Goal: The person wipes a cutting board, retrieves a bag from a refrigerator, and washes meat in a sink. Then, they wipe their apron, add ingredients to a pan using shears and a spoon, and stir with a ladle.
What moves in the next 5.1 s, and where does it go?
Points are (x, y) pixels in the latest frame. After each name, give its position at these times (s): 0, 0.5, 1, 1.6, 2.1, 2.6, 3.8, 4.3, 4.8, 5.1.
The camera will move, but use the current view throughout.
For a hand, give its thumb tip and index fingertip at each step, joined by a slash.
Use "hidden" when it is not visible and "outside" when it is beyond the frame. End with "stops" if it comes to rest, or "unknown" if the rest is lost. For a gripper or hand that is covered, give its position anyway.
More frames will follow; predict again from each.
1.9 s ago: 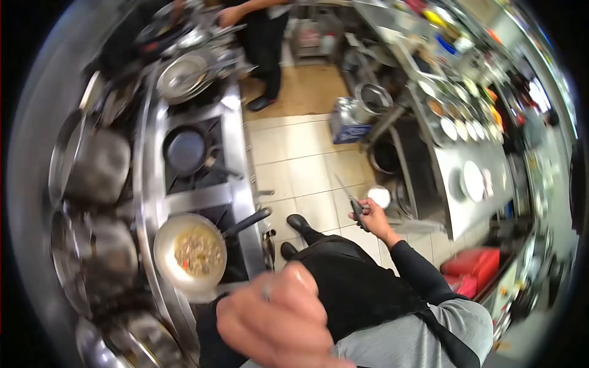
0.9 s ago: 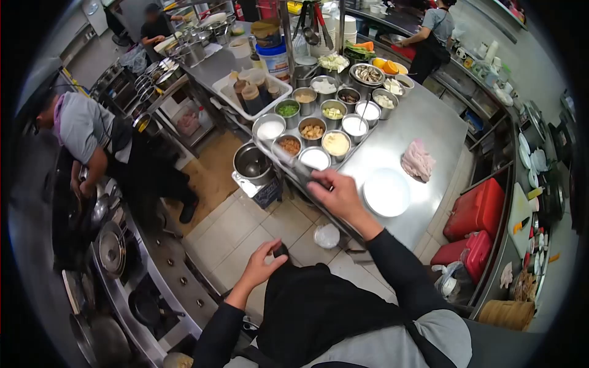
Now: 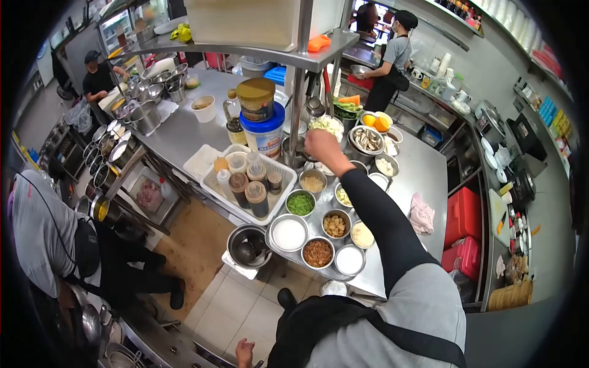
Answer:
orange long-neck gas lighter: (318, 42) hidden hidden outside outside outside outside hidden hidden hidden
left hand: (250, 344)/(248, 339) (272, 354)/(262, 351) outside outside outside outside outside outside outside outside
right hand: (309, 140)/(311, 141) (308, 45)/(306, 45) (233, 192)/(231, 163) outside outside outside (243, 363)/(240, 359) (315, 51)/(315, 41) (107, 261)/(118, 171) unknown

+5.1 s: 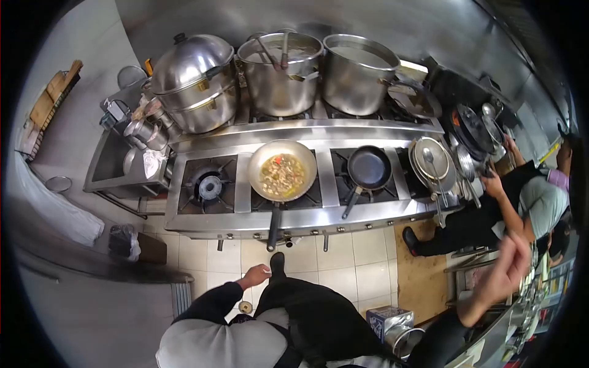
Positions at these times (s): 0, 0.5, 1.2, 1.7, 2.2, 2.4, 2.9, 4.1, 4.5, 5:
small yellow seasoning cube: hidden hidden hidden hidden hidden hidden hidden (485, 298) (387, 285) (334, 263)
yellow seasoning cube wrapper: hidden hidden hidden hidden hidden hidden hidden (485, 298) (387, 285) (335, 263)
left hand: (272, 276)/(268, 272) (230, 269)/(227, 267) (286, 267)/(284, 263) (329, 279)/(329, 274) (329, 287)/(328, 280) (328, 288)/(326, 281) (341, 296)/(340, 287) (467, 309)/(474, 297) (381, 289)/(387, 280) (329, 268)/(329, 260)
right hand: (509, 243)/(514, 237) (268, 63)/(274, 64) (474, 297)/(477, 298) outside outside outside outside (484, 304)/(488, 292) (390, 288)/(396, 275) (344, 277)/(340, 271)

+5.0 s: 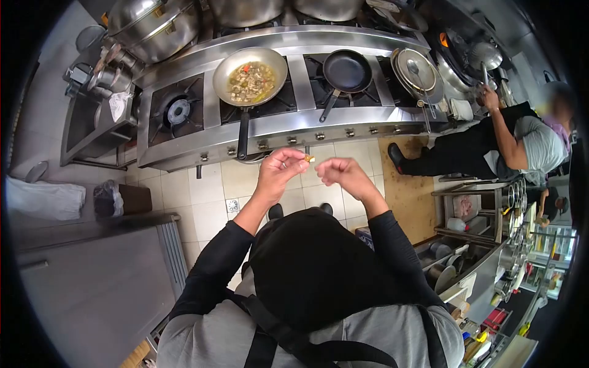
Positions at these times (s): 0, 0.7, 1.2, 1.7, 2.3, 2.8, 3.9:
small yellow seasoning cube: (308, 158) (312, 166) (311, 170) (292, 170) hidden hidden hidden
yellow seasoning cube wrapper: (310, 158) (313, 166) (312, 170) (307, 169) (334, 189) (330, 174) hidden
left hand: (303, 164)/(302, 155) (304, 166)/(305, 154) (303, 169)/(308, 163) (284, 170)/(291, 163) (236, 124)/(238, 120) (265, 108)/(270, 110) (150, 200)/(152, 200)
right hand: (324, 178)/(319, 172) (319, 165)/(318, 168) (319, 174)/(318, 175) (316, 168)/(316, 169) (336, 188)/(335, 185) (328, 179)/(332, 173) (270, 199)/(272, 199)

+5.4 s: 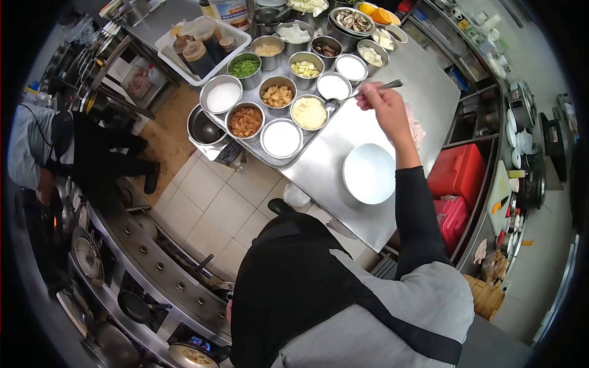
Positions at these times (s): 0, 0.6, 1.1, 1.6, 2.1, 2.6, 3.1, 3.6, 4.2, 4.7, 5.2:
metal spoon: (359, 94) (353, 95) (357, 79) (360, 85) (240, 154) (169, 365) (163, 312) (344, 124) (338, 113) (334, 116) (343, 115)
left hand: (238, 303)/(237, 301) (236, 303)/(234, 300) (235, 300)/(233, 297) (237, 299)/(233, 297) (254, 310)/(247, 307) (307, 335)/(305, 335) (289, 320)/(282, 319) (251, 311)/(245, 307) (254, 312)/(248, 309) (256, 314)/(250, 311) (259, 316)/(253, 313)
right hand: (368, 84)/(361, 93) (365, 84)/(357, 90) (365, 73)/(359, 77) (368, 79)/(360, 82) (244, 137)/(241, 142) (160, 362)/(162, 359) (160, 309)/(162, 305) (358, 114)/(347, 119) (348, 106)/(341, 112) (345, 111)/(337, 113) (355, 111)/(347, 112)

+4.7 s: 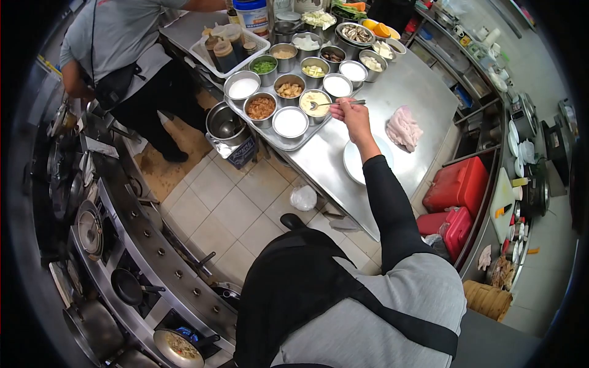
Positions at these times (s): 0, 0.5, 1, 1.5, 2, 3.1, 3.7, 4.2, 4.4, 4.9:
metal spoon: (335, 103) (342, 102) (339, 104) (189, 210) (152, 359) hidden hidden hidden hidden hidden
long metal ladle with wooden handle tip: hidden hidden hidden hidden hidden outside outside outside outside (125, 352)
left hand: (251, 307)/(245, 305) (254, 310)/(247, 307) (255, 313)/(249, 311) (267, 324)/(263, 323) (303, 328)/(299, 329) (202, 344)/(203, 345) outside outside outside (206, 348)/(212, 341)
right hand: (344, 98)/(338, 101) (353, 98)/(346, 100) (352, 100)/(345, 102) (191, 197)/(188, 199) (153, 362)/(150, 360) (256, 77)/(274, 62) (185, 284)/(185, 279) (143, 294)/(144, 290) (142, 344)/(133, 343) (153, 317)/(149, 315)

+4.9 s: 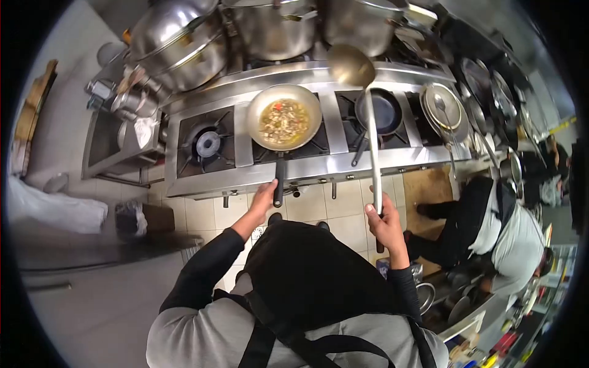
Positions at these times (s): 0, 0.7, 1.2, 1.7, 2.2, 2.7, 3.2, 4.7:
long metal ladle with wooden handle tip: (372, 133) (278, 145) (303, 146) (304, 135) (279, 153) (298, 141) (284, 143) (308, 132)
left hand: (275, 181)/(276, 184) (262, 183)/(269, 187) (262, 183)/(269, 186) (255, 173)/(261, 174) (253, 171)/(259, 172) (248, 173)/(253, 174) (244, 175)/(248, 176) (235, 189)/(237, 186)
right hand: (367, 205)/(368, 191) (318, 181)/(317, 184) (333, 185)/(336, 171) (327, 163)/(328, 162) (319, 194)/(322, 180) (328, 173)/(331, 159) (317, 182)/(315, 176) (333, 169)/(336, 158)

